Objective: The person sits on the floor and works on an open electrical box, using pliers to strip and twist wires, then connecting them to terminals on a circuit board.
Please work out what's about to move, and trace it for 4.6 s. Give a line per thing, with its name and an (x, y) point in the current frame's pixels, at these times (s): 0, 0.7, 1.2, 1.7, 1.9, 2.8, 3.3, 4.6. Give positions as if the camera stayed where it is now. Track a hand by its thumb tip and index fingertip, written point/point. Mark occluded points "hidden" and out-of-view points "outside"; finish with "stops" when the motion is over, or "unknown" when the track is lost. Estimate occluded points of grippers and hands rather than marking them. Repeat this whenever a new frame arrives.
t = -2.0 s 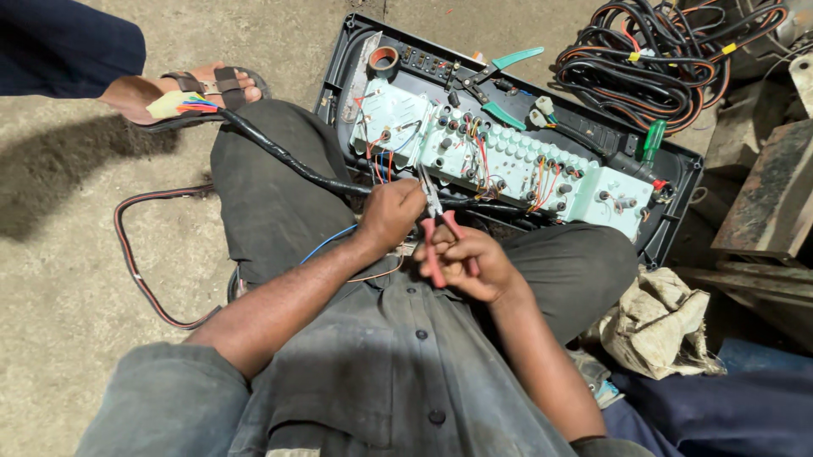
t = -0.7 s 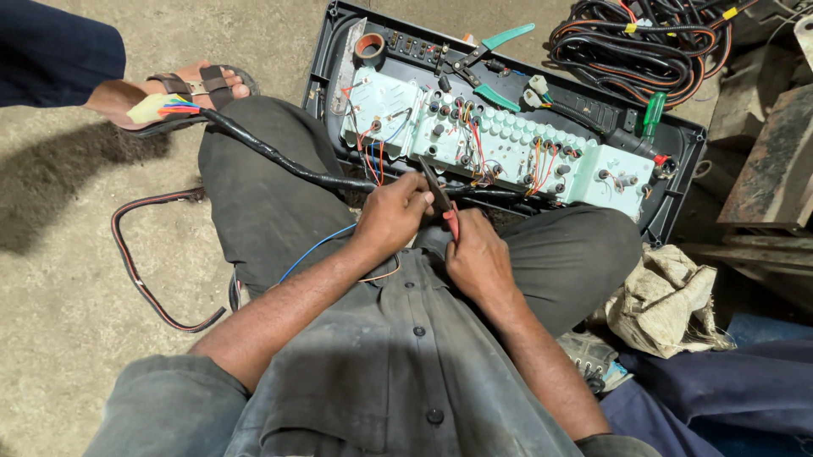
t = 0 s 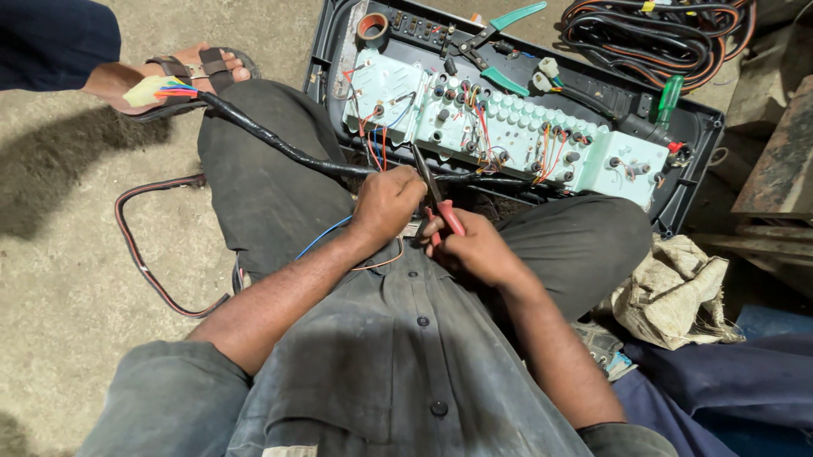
red-handled pliers: (440, 206) (556, 147) (587, 137) (554, 92) stops
thin orange-brown wire: (396, 256) (386, 253) (394, 251) (436, 213) (440, 207) (444, 196) (446, 188) (436, 193)
left hand: (417, 180)/(418, 187) (322, 164)/(338, 162) (357, 171)/(361, 160) (417, 118)/(421, 108) (427, 113)/(429, 105) (434, 102)/(436, 98) (445, 92)/(445, 89) (453, 108)/(457, 110)
right hand: (444, 241)/(431, 232) (533, 173)/(532, 176) (515, 131)/(529, 116) (456, 97)/(466, 75) (454, 101)/(460, 91) (451, 94)/(452, 79) (453, 98)/(460, 96) (451, 100)/(454, 94)

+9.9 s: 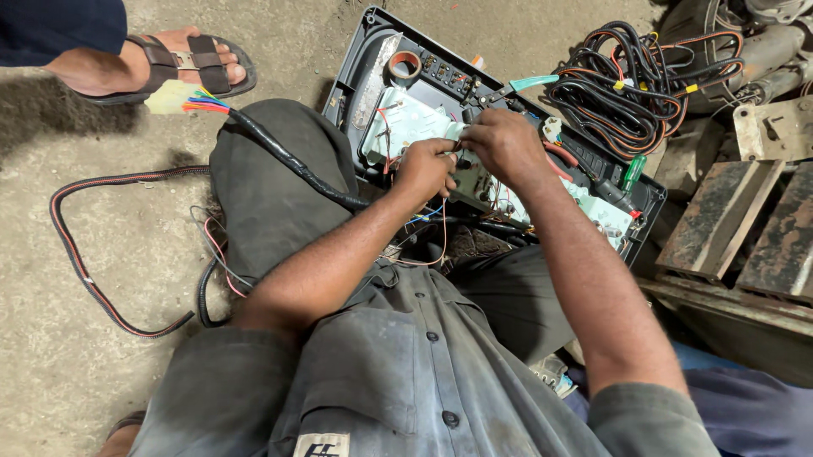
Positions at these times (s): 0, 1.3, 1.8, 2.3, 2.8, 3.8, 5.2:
thin orange-brown wire: (445, 244) (451, 243) (448, 240) (445, 241) (445, 243) (447, 240) (309, 207)
left hand: (455, 159)/(461, 149) (455, 162)/(465, 142) (452, 162)/(466, 139) (450, 164)/(467, 142) (452, 162)/(464, 141) (452, 158)/(467, 142) (404, 95)/(424, 87)
right hand: (467, 146)/(467, 139) (475, 141)/(478, 143) (481, 152)/(481, 147) (472, 153)/(478, 146) (470, 144)/(473, 147) (467, 147)/(472, 153) (449, 131)/(446, 121)

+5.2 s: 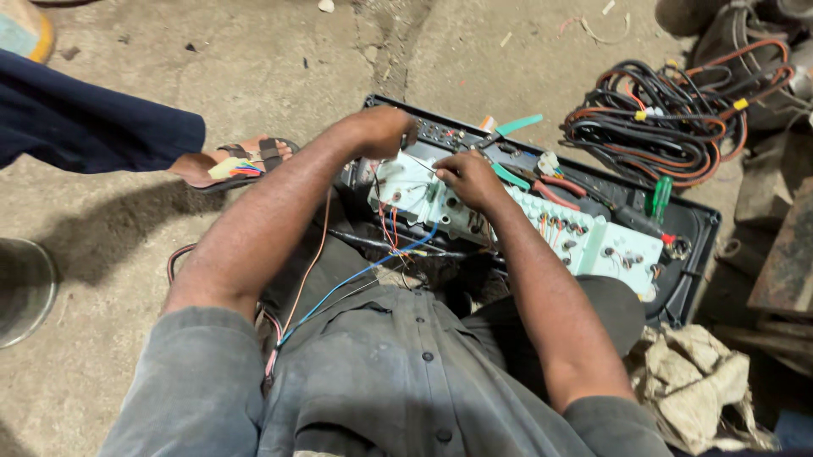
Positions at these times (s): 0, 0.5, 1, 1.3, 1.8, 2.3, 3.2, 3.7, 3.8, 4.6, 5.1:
roll of black electrical tape: hidden hidden (399, 129) (399, 126) (399, 123) (419, 160) (433, 172) (434, 174) (435, 174) (435, 169) (453, 170)
thin orange-brown wire: (320, 248) (334, 200) (348, 154) (343, 151) (344, 148) (347, 179) (353, 178) (355, 186) (355, 187) (353, 182) (345, 174)
left hand: (390, 149)/(410, 141) (418, 126)/(420, 118) (402, 128)/(398, 123) (400, 124)/(403, 118) (411, 147)/(400, 131) (426, 182)/(428, 160) (440, 190)/(440, 173) (437, 188)/(444, 166) (437, 189)/(444, 165) (445, 181)/(428, 181) (462, 181)/(449, 177)
right hand: (438, 174)/(437, 167) (438, 164)/(447, 168) (441, 161)/(447, 166) (437, 169)/(431, 165) (436, 160)/(437, 161) (446, 162)/(442, 156) (450, 168)/(454, 163) (448, 178)/(449, 170) (450, 178)/(448, 171) (443, 174)/(449, 170) (446, 174)/(447, 162)

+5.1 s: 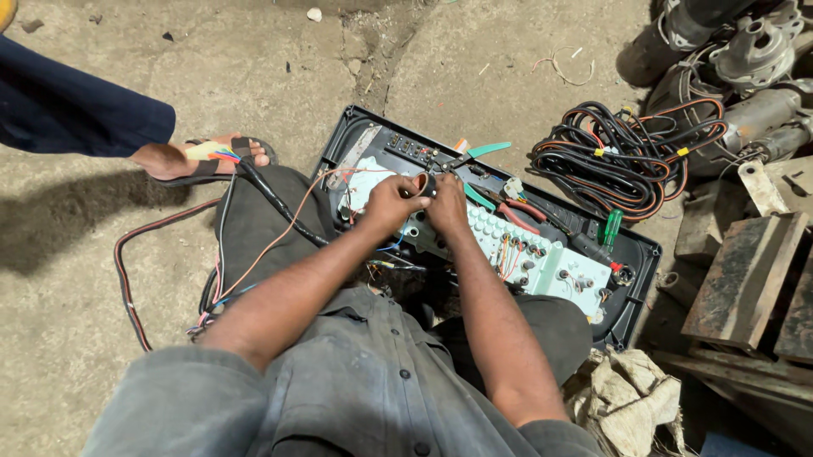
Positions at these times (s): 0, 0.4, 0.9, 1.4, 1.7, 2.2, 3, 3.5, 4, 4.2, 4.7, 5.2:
roll of black electrical tape: (423, 187) (424, 175) (417, 171) (414, 185) (422, 187) (414, 172) (420, 184) (426, 175) (409, 172) (409, 174) (403, 184) (421, 167)
thin orange-brown wire: (316, 180) (313, 173) (323, 187) (321, 220) (316, 191) (322, 187) (307, 164) (307, 166) (326, 177) (328, 179) (307, 163) (304, 184)
left hand: (431, 198)/(419, 193) (415, 190)/(406, 184) (412, 188)/(414, 177) (427, 196)/(408, 191) (425, 196)/(421, 181) (405, 186)/(415, 177) (425, 195)/(414, 178) (414, 185)/(402, 165) (402, 185)/(404, 178) (402, 191)/(399, 182) (413, 193)/(400, 191) (428, 176)/(406, 169)

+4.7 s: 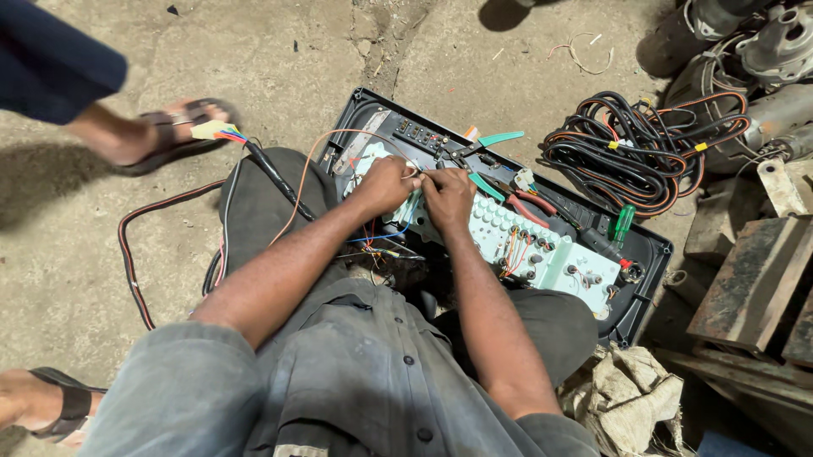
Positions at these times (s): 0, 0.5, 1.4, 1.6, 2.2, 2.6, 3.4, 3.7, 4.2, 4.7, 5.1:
roll of black electrical tape: (410, 171) (429, 155) (423, 161) (428, 162) (423, 167) (429, 174) (425, 169) (440, 192) (437, 184) (435, 177) (433, 171)
thin orange-brown wire: (314, 147) (310, 168) (317, 162) (323, 175) (331, 183) (337, 184) (340, 197) (336, 199) (336, 197) (353, 207) (343, 203)
left hand: (420, 181)/(407, 178) (436, 164)/(415, 156) (421, 172)/(423, 156) (425, 171)/(428, 157) (429, 174)/(427, 138) (433, 193)/(429, 162) (438, 193)/(424, 184) (443, 212)/(439, 186) (445, 176)/(440, 158) (443, 186)/(441, 167) (436, 194)/(431, 176)
right hand: (420, 174)/(423, 173) (426, 176)/(429, 175) (430, 173)/(434, 165) (428, 169)/(429, 149) (436, 151)/(439, 147) (444, 145)/(449, 144) (447, 143)/(446, 142) (447, 145)/(449, 143) (445, 160)/(446, 156) (438, 173)/(442, 161) (439, 165)/(451, 167)

